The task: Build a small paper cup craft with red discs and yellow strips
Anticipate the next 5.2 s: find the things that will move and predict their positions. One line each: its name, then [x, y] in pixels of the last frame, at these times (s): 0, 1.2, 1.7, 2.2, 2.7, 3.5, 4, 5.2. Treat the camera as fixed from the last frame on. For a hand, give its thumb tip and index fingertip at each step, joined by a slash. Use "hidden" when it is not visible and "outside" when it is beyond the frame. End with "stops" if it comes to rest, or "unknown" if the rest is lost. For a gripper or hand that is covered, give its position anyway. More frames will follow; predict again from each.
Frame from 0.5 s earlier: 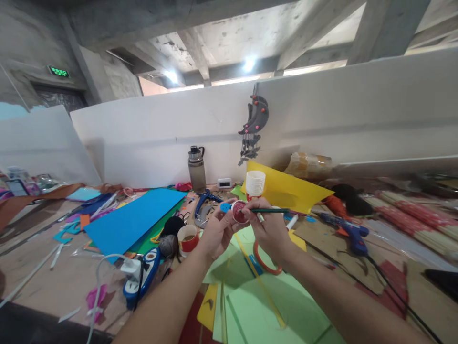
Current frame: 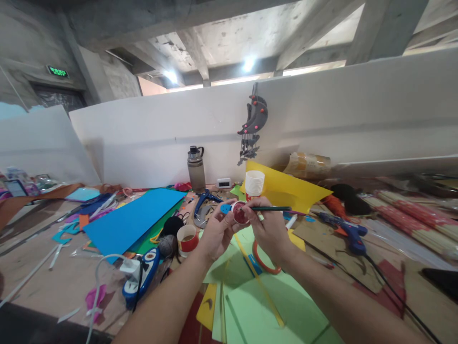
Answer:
small paper cup craft with red disc: [240, 212] [240, 212] [240, 212] [238, 211] [237, 210] [226, 217] stops
dark green pencil: [270, 208] [272, 205] [271, 205] [270, 204] [272, 204] [263, 212] [262, 214] [259, 215]
left hand: [233, 212]/[235, 201] [233, 212]/[233, 201] [233, 212]/[232, 201] [232, 211]/[231, 200] [226, 208]/[230, 200] [215, 201]/[230, 211] stops
right hand: [245, 207]/[245, 210] [249, 204]/[250, 208] [249, 203]/[251, 209] [248, 204]/[251, 211] [249, 205]/[252, 210] [241, 211]/[241, 215] [240, 212]/[239, 215] [237, 215]/[238, 219]

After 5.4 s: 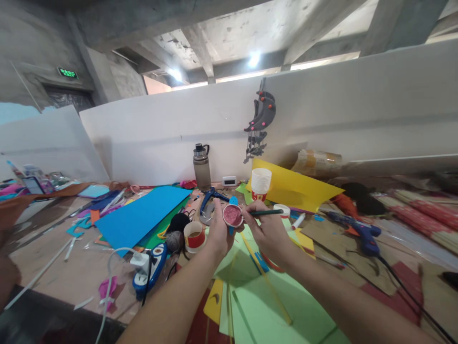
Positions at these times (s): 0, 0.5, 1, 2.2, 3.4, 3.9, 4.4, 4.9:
small paper cup craft with red disc: [233, 216] [232, 216] [233, 214] [236, 217] [238, 218] [239, 219] [242, 221] [239, 215]
left hand: [220, 198]/[233, 209] [219, 198]/[235, 210] [218, 199]/[236, 210] [222, 201]/[234, 214] stops

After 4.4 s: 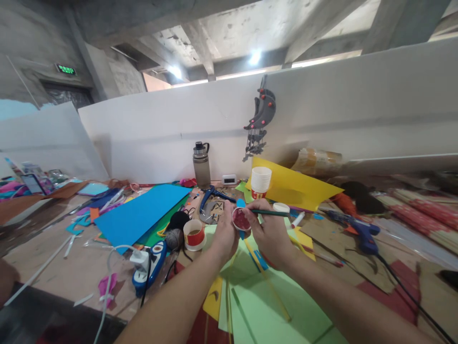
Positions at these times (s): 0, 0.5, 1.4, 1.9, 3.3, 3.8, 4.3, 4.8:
small paper cup craft with red disc: [241, 219] [239, 213] [240, 208] [240, 208] [239, 208] [236, 210] stops
left hand: [227, 201]/[240, 213] [224, 200]/[238, 202] [228, 201]/[238, 197] [229, 201]/[237, 199] [226, 200]/[234, 202] [221, 198]/[234, 201] [222, 199]/[235, 202] [222, 199]/[234, 208]

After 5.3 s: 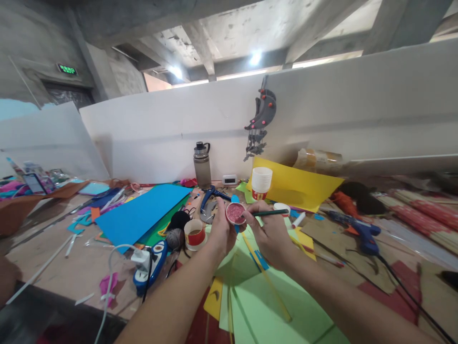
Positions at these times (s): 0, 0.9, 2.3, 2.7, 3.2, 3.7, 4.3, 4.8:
dark green pencil: [268, 213] [261, 214] [270, 212] [268, 215] [272, 209] [257, 225] [257, 220] [275, 210]
left hand: [223, 198]/[238, 208] [222, 197]/[233, 212] [223, 197]/[232, 215] [223, 198]/[233, 217] [223, 198]/[239, 217] [223, 197]/[238, 212] [235, 201]/[242, 205] [225, 195]/[236, 202]
right hand: [244, 215]/[245, 217] [244, 217]/[245, 224] [249, 213]/[251, 220] [246, 216]/[248, 222] [251, 210]/[253, 218] [241, 216]/[237, 202] [244, 210]/[239, 199] [252, 205]/[250, 206]

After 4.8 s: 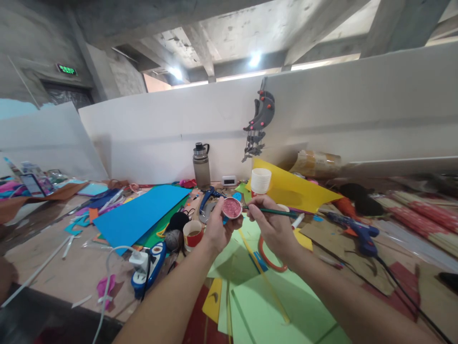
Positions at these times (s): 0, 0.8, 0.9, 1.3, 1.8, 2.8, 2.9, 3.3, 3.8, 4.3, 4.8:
small paper cup craft with red disc: [231, 208] [234, 209] [234, 209] [234, 209] [235, 211] [236, 212] stops
left hand: [225, 197]/[235, 204] [225, 198]/[236, 207] [225, 198]/[236, 207] [226, 198]/[237, 207] [228, 199]/[237, 206] [230, 201]/[237, 209] stops

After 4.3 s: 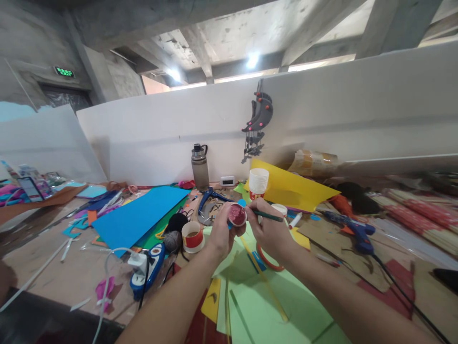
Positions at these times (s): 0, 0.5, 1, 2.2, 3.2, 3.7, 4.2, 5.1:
small paper cup craft with red disc: [237, 215] [236, 215] [238, 217] [235, 213] [229, 210] [232, 211] [232, 211] [234, 226]
dark green pencil: [266, 215] [267, 216] [264, 218] [271, 214] [284, 227] [279, 218] [287, 216] [298, 236]
left hand: [231, 203]/[238, 211] [230, 201]/[237, 210] [233, 204]/[241, 212] [229, 202]/[240, 209] [223, 203]/[228, 201] [228, 206]/[229, 203] [228, 206]/[230, 204] [232, 215]/[231, 222]
right hand: [247, 208]/[247, 214] [245, 211]/[246, 216] [246, 209]/[246, 214] [248, 208]/[248, 211] [265, 219]/[261, 222] [272, 220]/[280, 235] [281, 225]/[288, 229] [247, 250]/[242, 249]

